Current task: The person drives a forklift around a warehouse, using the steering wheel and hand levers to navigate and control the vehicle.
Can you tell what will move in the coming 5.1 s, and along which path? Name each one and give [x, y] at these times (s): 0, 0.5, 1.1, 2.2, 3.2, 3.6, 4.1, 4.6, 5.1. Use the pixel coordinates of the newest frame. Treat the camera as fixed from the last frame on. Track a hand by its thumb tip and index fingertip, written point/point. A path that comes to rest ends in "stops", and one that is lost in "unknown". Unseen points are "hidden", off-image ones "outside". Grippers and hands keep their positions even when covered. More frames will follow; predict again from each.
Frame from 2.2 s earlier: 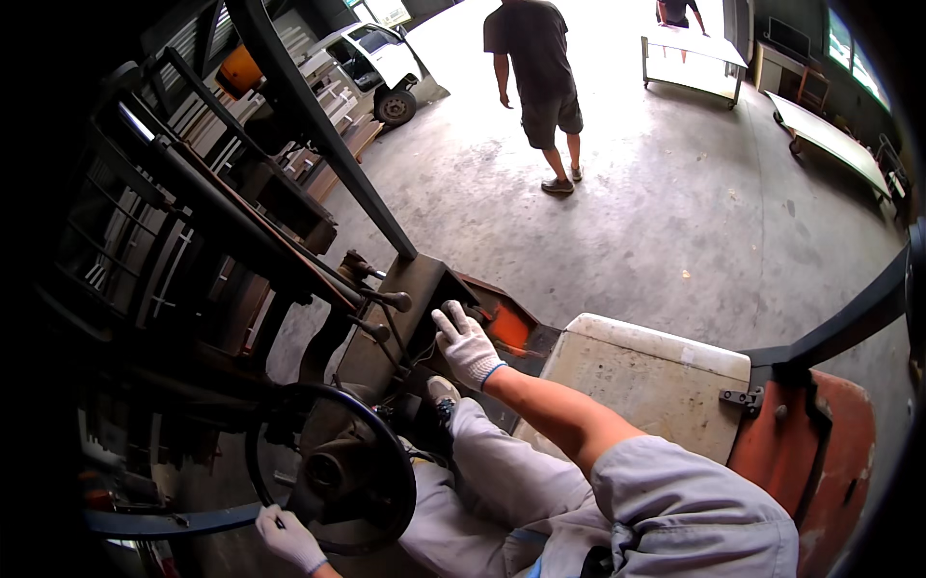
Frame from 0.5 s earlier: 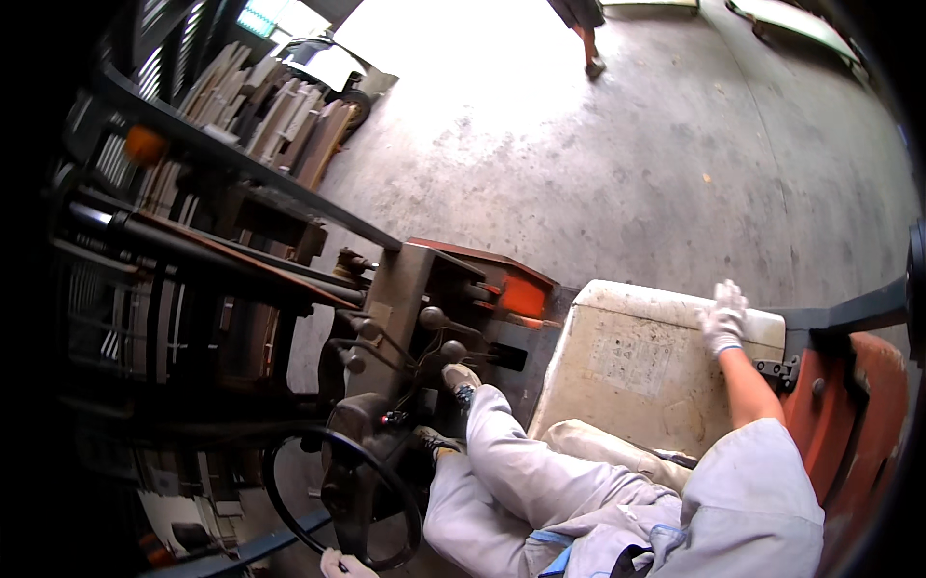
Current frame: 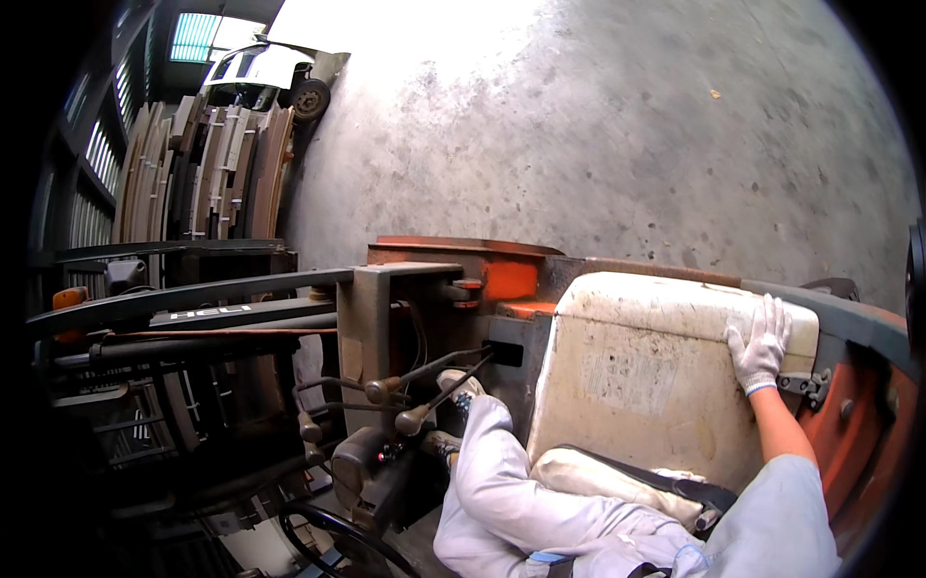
black steering wheel: [347, 549] [351, 548] [351, 536] [348, 539] [353, 545] [367, 535] [355, 547] [368, 530] [367, 528]
left hand: outside outside [290, 537]/[295, 535] outside [299, 508]/[295, 501] [288, 519]/[284, 513] [403, 563]/[397, 556] [312, 553]/[319, 552] [339, 569]/[337, 566]

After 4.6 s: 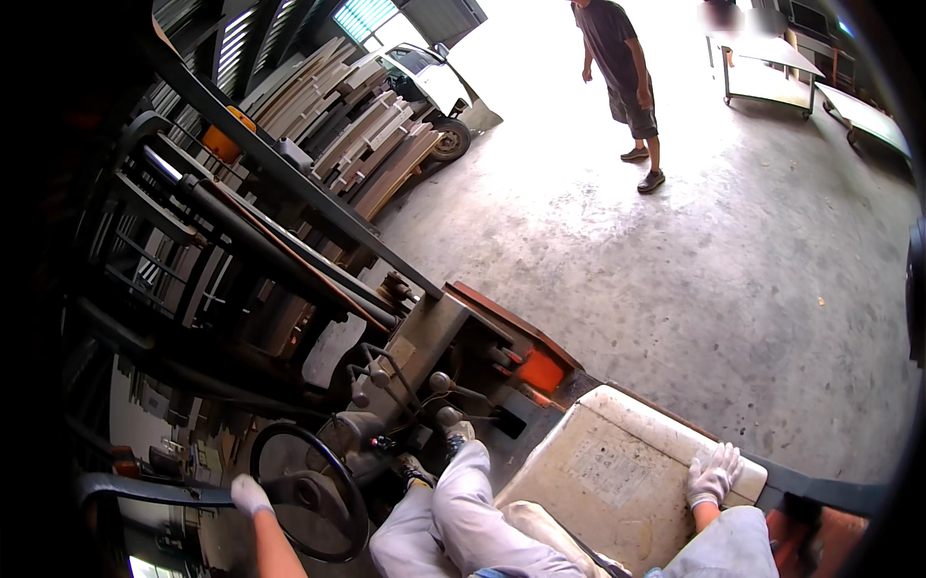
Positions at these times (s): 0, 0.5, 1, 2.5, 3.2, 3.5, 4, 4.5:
left hand: [243, 476]/[248, 480] [256, 505]/[254, 502] [340, 526]/[339, 517] [251, 417]/[253, 413] [276, 523]/[273, 519] [260, 513]/[260, 508] [327, 554]/[327, 546] [271, 522]/[269, 516]

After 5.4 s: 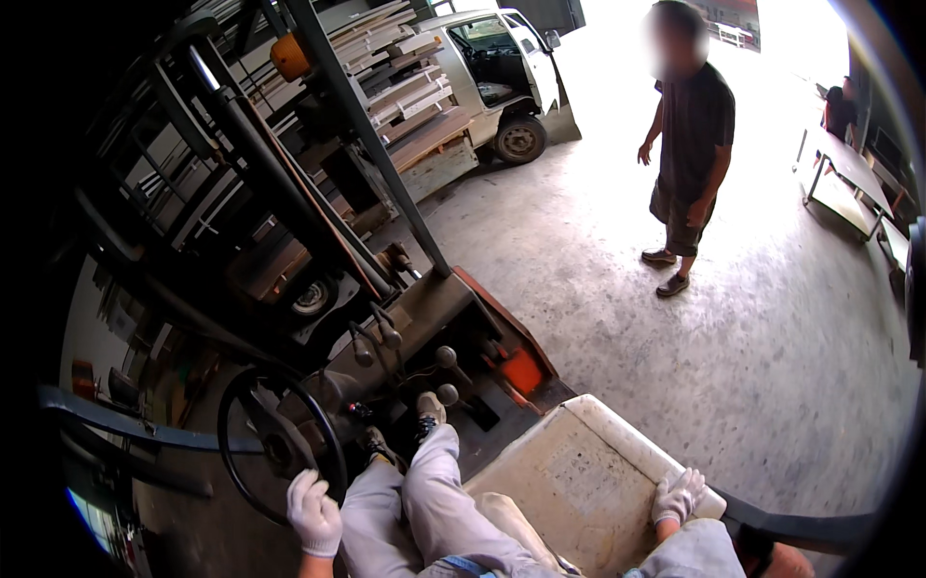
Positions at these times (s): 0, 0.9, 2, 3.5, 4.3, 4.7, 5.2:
black steering wheel: [282, 448] [293, 450] [308, 459] [297, 465] [302, 464] [276, 458] [271, 452]
gear lever with round knob: [447, 394] [447, 394] [447, 394] [523, 461] stops
left hand: [322, 496]/[322, 487] [235, 470]/[229, 461] [344, 517]/[346, 510] [367, 493]/[365, 485] [238, 456]/[236, 449] [237, 449]/[231, 443] [225, 421]/[221, 415]
right hand: [663, 482]/[692, 469] [658, 476]/[685, 465] [665, 471]/[683, 462] [529, 438]/[542, 442] [542, 435]/[554, 439] stops

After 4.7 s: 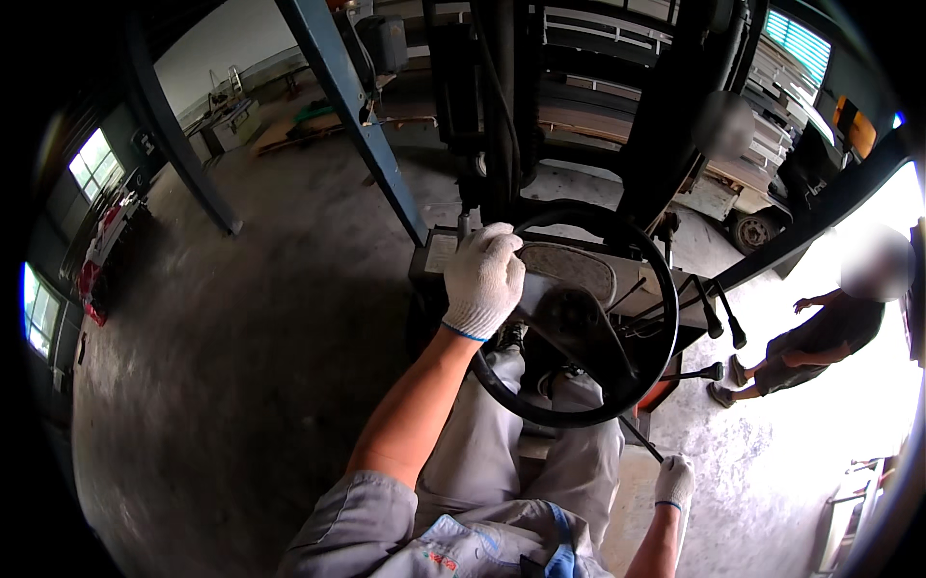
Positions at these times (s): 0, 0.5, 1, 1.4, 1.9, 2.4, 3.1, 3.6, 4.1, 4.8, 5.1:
black steering wheel: [569, 314] [571, 304] [572, 294] [571, 299] [597, 315] [562, 294] [552, 285] [555, 287] [569, 309] [589, 346] [599, 356]
gear lever with round knob: [674, 473] [678, 475] [682, 478] [682, 479] [688, 478] [710, 436] [727, 392] [723, 399] [716, 402] stops
left hand: [508, 253]/[515, 242] [530, 216]/[538, 207] [675, 381]/[675, 376] [532, 235]/[536, 225] [681, 223]/[676, 215] [492, 199]/[499, 186] [500, 163]/[511, 155] [661, 197]/[661, 198] [470, 326]/[482, 312] [512, 386]/[524, 373] [517, 388]/[530, 376]
right hand: [670, 461]/[670, 464] [674, 464]/[673, 467] [677, 462]/[678, 463] [678, 464]/[679, 466] [686, 462]/[688, 470] [699, 423]/[705, 420] [702, 397]/[721, 373] [701, 397]/[717, 380] [697, 400]/[712, 382] stops

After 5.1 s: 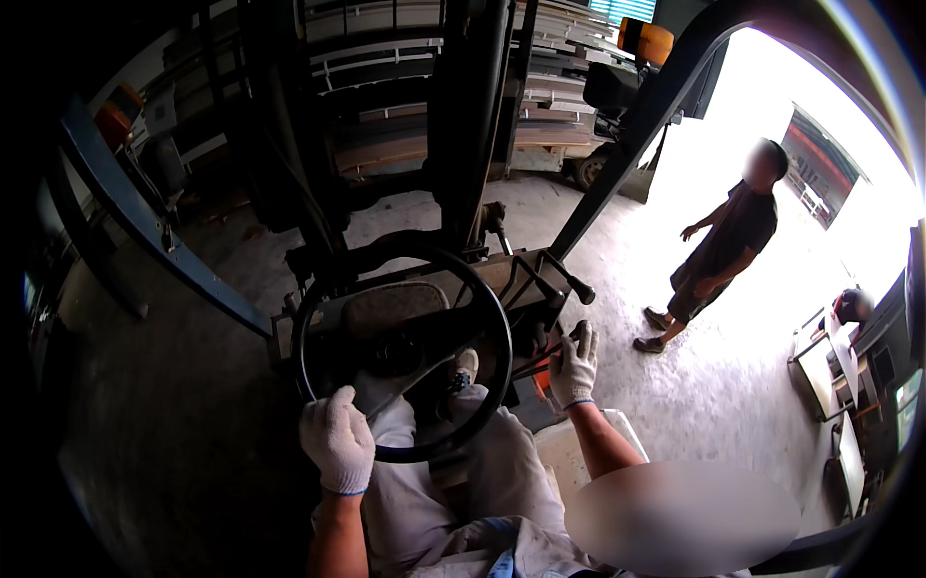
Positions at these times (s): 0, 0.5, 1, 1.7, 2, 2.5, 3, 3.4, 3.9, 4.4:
black steering wheel: [402, 353] [424, 366] [446, 377] [455, 378] [462, 380] [464, 387] [467, 381] [464, 387] [457, 397] [459, 394]
left hand: [344, 402]/[347, 388] [452, 251]/[456, 243] [391, 405]/[393, 393] [400, 357]/[396, 352] [547, 369]/[546, 370] [530, 305]/[522, 308] [542, 356]/[544, 352] [531, 373]/[536, 368] [515, 383]/[527, 380] [509, 358]/[519, 355]

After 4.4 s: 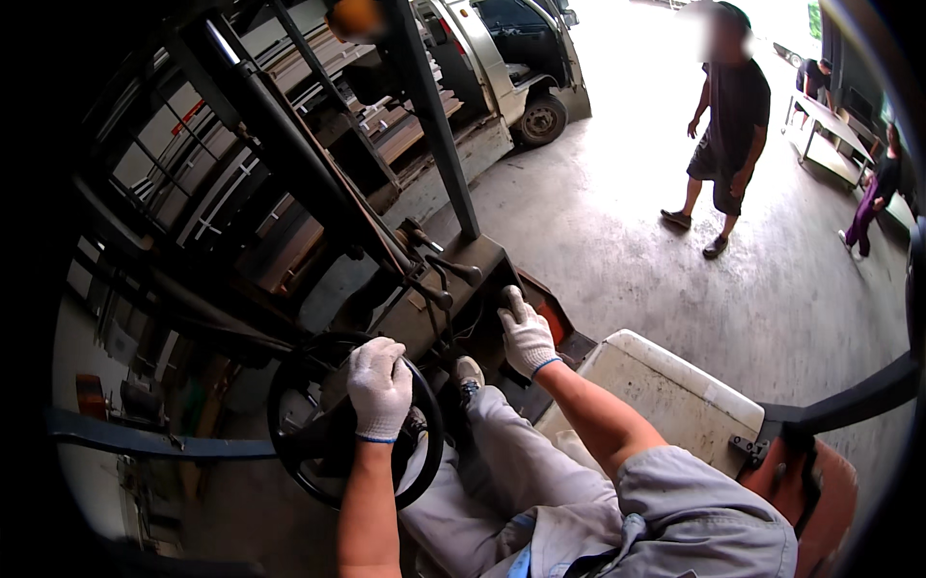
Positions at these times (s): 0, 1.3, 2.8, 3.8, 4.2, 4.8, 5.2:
black steering wheel: [354, 422] [351, 424] [343, 424] [357, 425] [357, 426] [369, 421] [375, 418]
left hand: [398, 358]/[401, 349] [412, 375]/[415, 367] [293, 343]/[292, 339] [434, 392]/[432, 386] [309, 455]/[306, 450] [305, 438]/[300, 436] [316, 441]/[311, 438]
right hand: [511, 333]/[504, 311] [514, 333]/[504, 313] [512, 336]/[503, 320] [515, 325]/[507, 309] [518, 324]/[509, 305] [512, 323]/[511, 301] [513, 319]/[515, 293]

